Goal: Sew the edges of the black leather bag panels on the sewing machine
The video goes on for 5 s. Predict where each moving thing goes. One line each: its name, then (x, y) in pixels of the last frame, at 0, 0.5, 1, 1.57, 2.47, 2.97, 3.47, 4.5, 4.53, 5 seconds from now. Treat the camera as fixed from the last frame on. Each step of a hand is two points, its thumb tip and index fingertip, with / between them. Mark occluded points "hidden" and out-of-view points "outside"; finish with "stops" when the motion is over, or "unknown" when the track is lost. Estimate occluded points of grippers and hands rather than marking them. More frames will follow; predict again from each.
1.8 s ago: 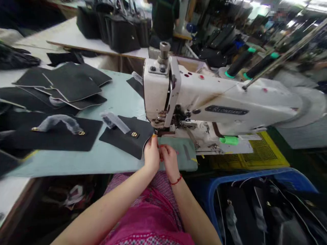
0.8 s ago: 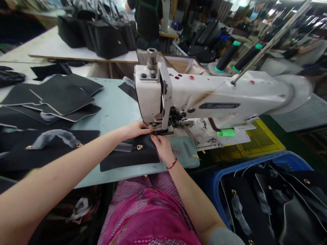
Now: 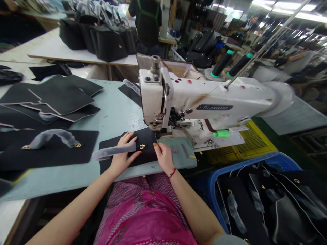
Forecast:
black leather panel with wrapped handle: (128, 150) (119, 149) (119, 144) (118, 142) (120, 135) (116, 136) (115, 136) (122, 157) (124, 159) (117, 163)
left hand: (139, 151)/(137, 139) (138, 149)/(140, 141) (138, 144)/(140, 137) (137, 139)/(141, 131) unknown
right hand: (155, 144)/(159, 153) (155, 142)/(158, 151) (155, 144)/(155, 151) (155, 146)/(153, 154) (152, 132)/(149, 141) (152, 133)/(148, 140) (152, 150)/(150, 157) (150, 157)/(150, 164) (152, 156)/(151, 163) (149, 134)/(146, 144)

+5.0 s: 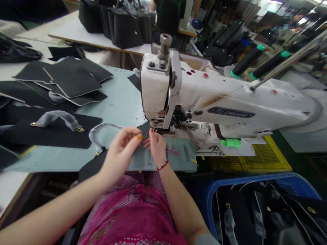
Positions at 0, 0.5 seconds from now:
black leather panel with wrapped handle: (112, 155) (120, 158)
left hand: (140, 137)/(140, 133) (153, 127)/(154, 120)

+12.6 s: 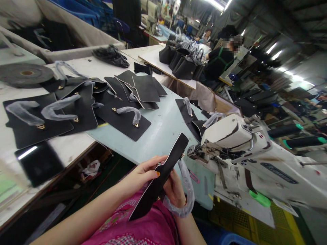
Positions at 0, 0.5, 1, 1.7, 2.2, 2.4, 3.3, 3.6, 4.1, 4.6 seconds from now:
black leather panel with wrapped handle: (159, 177) (159, 166) (191, 135) stops
black leather panel with wrapped handle: (124, 119) (124, 119) (138, 133) (171, 164) (171, 180) (176, 183) (180, 171) (178, 166) (191, 146) (196, 139)
left hand: (158, 174)/(165, 158) (132, 141)/(134, 134) (149, 136)/(146, 138) (159, 168)/(161, 162) (140, 191)/(142, 168) (148, 191)/(148, 182) unknown
right hand: (171, 168)/(164, 162) (169, 155)/(168, 159) (170, 165)/(167, 163) (166, 182)/(165, 172) (195, 166)/(187, 164) (195, 156)/(189, 153) (180, 180)/(173, 175) (175, 187)/(167, 177) (189, 172)/(178, 177) (195, 155)/(187, 158)

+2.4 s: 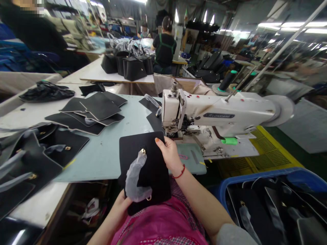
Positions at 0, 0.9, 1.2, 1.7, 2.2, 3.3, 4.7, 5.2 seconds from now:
black leather panel with wrapped handle: (144, 170) (143, 159) (138, 156) (147, 133) (158, 124) (157, 124) (153, 121) (147, 136)
right hand: (155, 139)/(153, 140) (156, 166)/(152, 165) (147, 174)/(141, 171) (160, 155)/(156, 164) (167, 137)/(163, 144) (165, 138)/(162, 145) (164, 136)/(160, 143) (167, 136)/(167, 145)

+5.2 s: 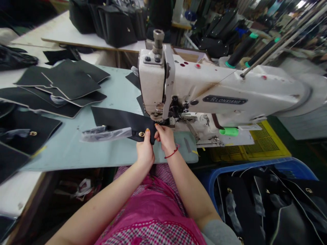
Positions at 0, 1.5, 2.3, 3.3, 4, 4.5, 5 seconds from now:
black leather panel with wrapped handle: (124, 125) (121, 135) (121, 135) (122, 136) (122, 137) (121, 133) (119, 134)
pink thread snips: hidden (170, 146) (175, 150) (178, 156) hidden hidden hidden
left hand: (149, 130)/(149, 129) (138, 82)/(139, 89) unknown
right hand: (156, 124)/(155, 134) (168, 147)/(168, 148) (173, 151)/(172, 151) (155, 131)/(158, 141) (156, 127)/(159, 137) (155, 138)/(154, 145) (155, 138)/(155, 144)

